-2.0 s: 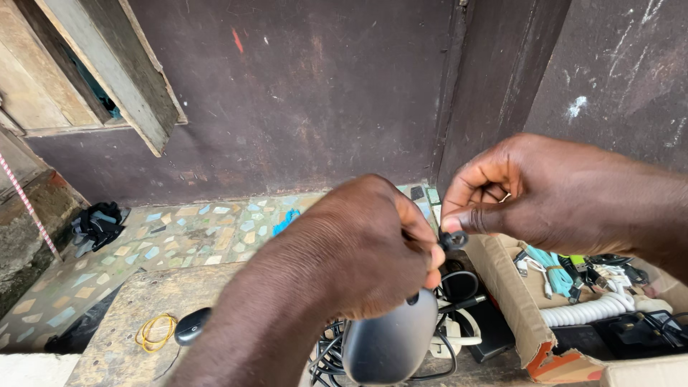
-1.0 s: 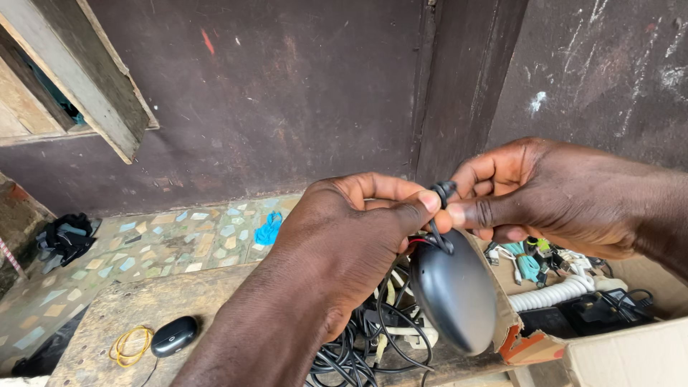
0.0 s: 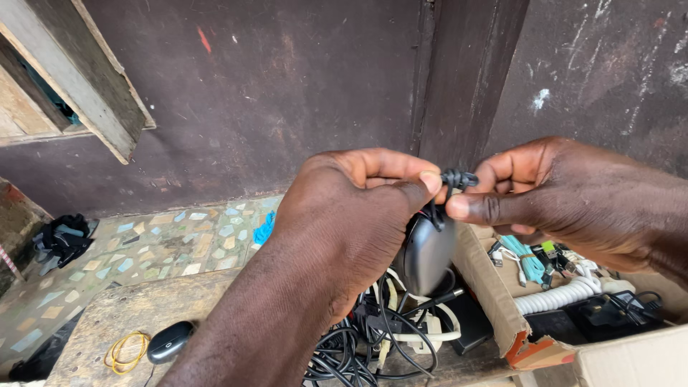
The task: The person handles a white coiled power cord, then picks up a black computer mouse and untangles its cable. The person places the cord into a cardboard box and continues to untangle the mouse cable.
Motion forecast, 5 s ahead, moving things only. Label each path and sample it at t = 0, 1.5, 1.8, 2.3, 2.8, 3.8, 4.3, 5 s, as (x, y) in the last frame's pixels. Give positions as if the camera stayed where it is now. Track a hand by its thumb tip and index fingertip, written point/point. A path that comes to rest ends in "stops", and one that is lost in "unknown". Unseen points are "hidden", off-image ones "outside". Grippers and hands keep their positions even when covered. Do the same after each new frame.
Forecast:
black mouse-like device with cable: (428, 250) (416, 293) (404, 305) (411, 276) (396, 342) (423, 221) (456, 222) (433, 214)
left hand: (435, 184)/(436, 183) (433, 243)/(439, 242) (411, 227)/(399, 234) (395, 223)/(402, 224) (410, 289)/(383, 262) (368, 152)/(392, 148) (400, 125)/(420, 158) (423, 133)/(413, 136)
right hand: (455, 206)/(472, 223) (444, 209)/(438, 215) (425, 201)/(430, 218) (432, 224)/(443, 237) (438, 229)/(445, 239) (423, 141)/(428, 154) (453, 134)/(445, 144) (436, 122)/(430, 146)

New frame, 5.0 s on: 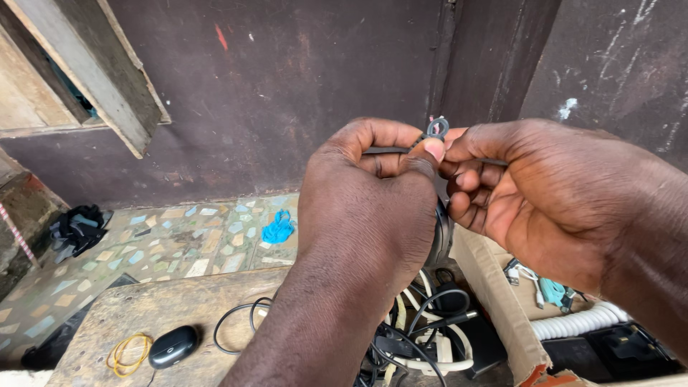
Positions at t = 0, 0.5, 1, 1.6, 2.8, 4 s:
black mouse-like device with cable: (441, 232) (469, 270) (512, 297) (521, 328) (494, 379) hidden
left hand: (433, 149)/(423, 151) (482, 164)/(475, 184) (503, 183)/(501, 214) (496, 200)/(495, 241) (513, 231)/(504, 293) (368, 233)/(358, 230)
right hand: (448, 136)/(441, 160) (517, 160)/(490, 159) (544, 176)/(508, 172) (540, 166)/(490, 193) (523, 200)/(483, 213) (485, 158)/(450, 207)

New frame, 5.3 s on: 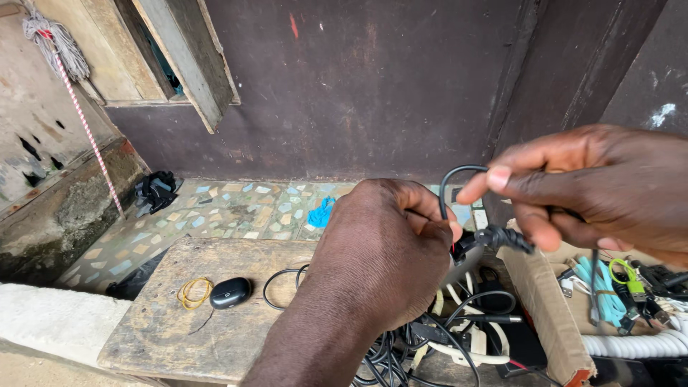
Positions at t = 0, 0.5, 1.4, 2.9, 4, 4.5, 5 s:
black mouse-like device with cable: (460, 263) (453, 281) (464, 268) (493, 322) (586, 342) (552, 308) (473, 297)
left hand: (441, 244)/(450, 240) (456, 230)/(460, 234) (447, 196)/(464, 200) (492, 258)/(496, 271) (609, 272)/(595, 281) (547, 220)/(550, 231) (484, 234)/(487, 244)
right hand: (497, 183)/(487, 194) (492, 200)/(484, 195) (482, 204)/(484, 216) (512, 241)/(501, 230) (601, 252)/(598, 238) (563, 289)/(558, 261) (503, 228)/(506, 210)

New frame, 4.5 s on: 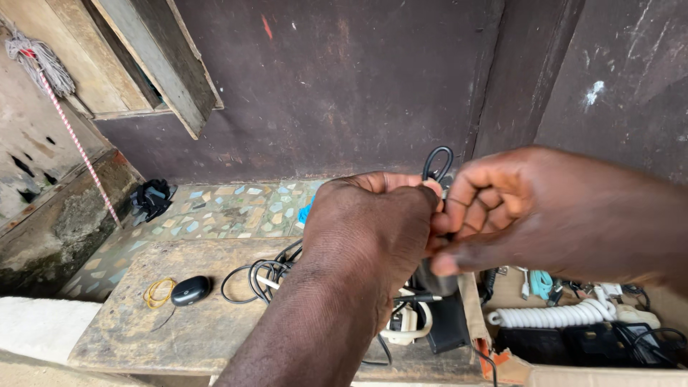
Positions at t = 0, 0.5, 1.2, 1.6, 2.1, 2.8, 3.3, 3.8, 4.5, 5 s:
black mouse-like device with cable: (439, 277) (372, 271) (367, 289) (388, 271) (395, 291) (445, 331) (341, 339) (332, 310) (364, 320) (387, 326)
left hand: (426, 196)/(433, 206) (368, 211)/(373, 221) (364, 214)/(369, 242) (385, 189)/(390, 211) (390, 234)/(402, 254) (430, 246)/(454, 279) (331, 269)/(343, 291) (326, 229)/(344, 245) (352, 167)/(351, 187) (382, 245)/(399, 262)
right hand: (452, 260)/(458, 235) (404, 207)/(415, 190) (416, 215)/(417, 215) (416, 188)/(405, 171) (440, 213)/(429, 209) (484, 210)/(470, 210) (396, 219)/(390, 213) (374, 217)/(368, 233) (394, 199)/(401, 213) (463, 186)/(465, 182)

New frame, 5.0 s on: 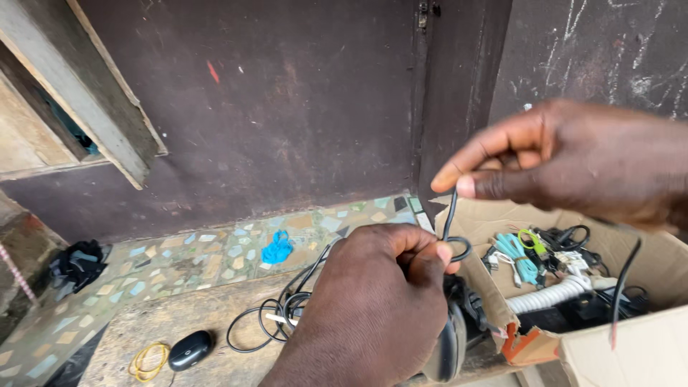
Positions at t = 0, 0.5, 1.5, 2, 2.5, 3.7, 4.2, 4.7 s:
black mouse-like device with cable: (449, 335) (448, 299) (484, 314) (474, 310) (424, 322) (447, 337) (517, 284) (506, 281)
left hand: (441, 254)/(453, 268) (441, 238)/(450, 237) (501, 225)/(484, 258) (481, 251)/(477, 261) (422, 230)/(433, 251) (435, 258)/(438, 271) (506, 202)/(526, 214) (504, 207)/(503, 213)
right hand: (479, 192)/(474, 189) (489, 219)/(465, 203) (512, 215)/(505, 222) (479, 226)/(484, 231) (445, 222)/(423, 205) (440, 209)/(428, 209) (503, 195)/(478, 199) (522, 204)/(513, 214)

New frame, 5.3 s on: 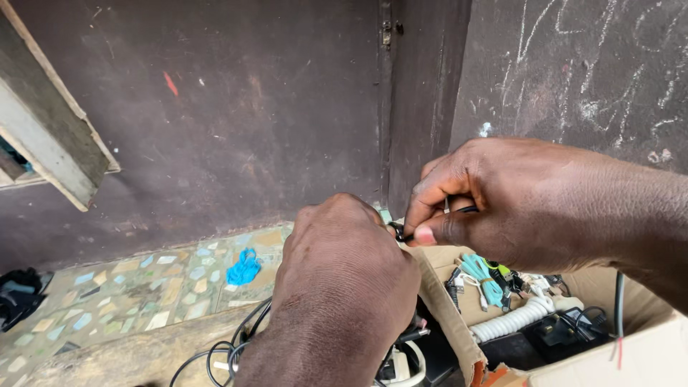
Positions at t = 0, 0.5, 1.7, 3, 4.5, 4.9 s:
black mouse-like device with cable: (417, 337) (372, 357) (420, 286) (449, 297) hidden (438, 311)
left hand: (399, 268)/(380, 268) (396, 277)/(408, 295) (403, 239)/(407, 249) (439, 236)/(445, 251) (492, 279)/(490, 284) (455, 252)/(447, 256)
right hand: (418, 245)/(419, 256) (433, 234)/(420, 244) (424, 212)/(419, 257) (472, 212)/(459, 235) (495, 244)/(490, 247) (457, 241)/(433, 234)

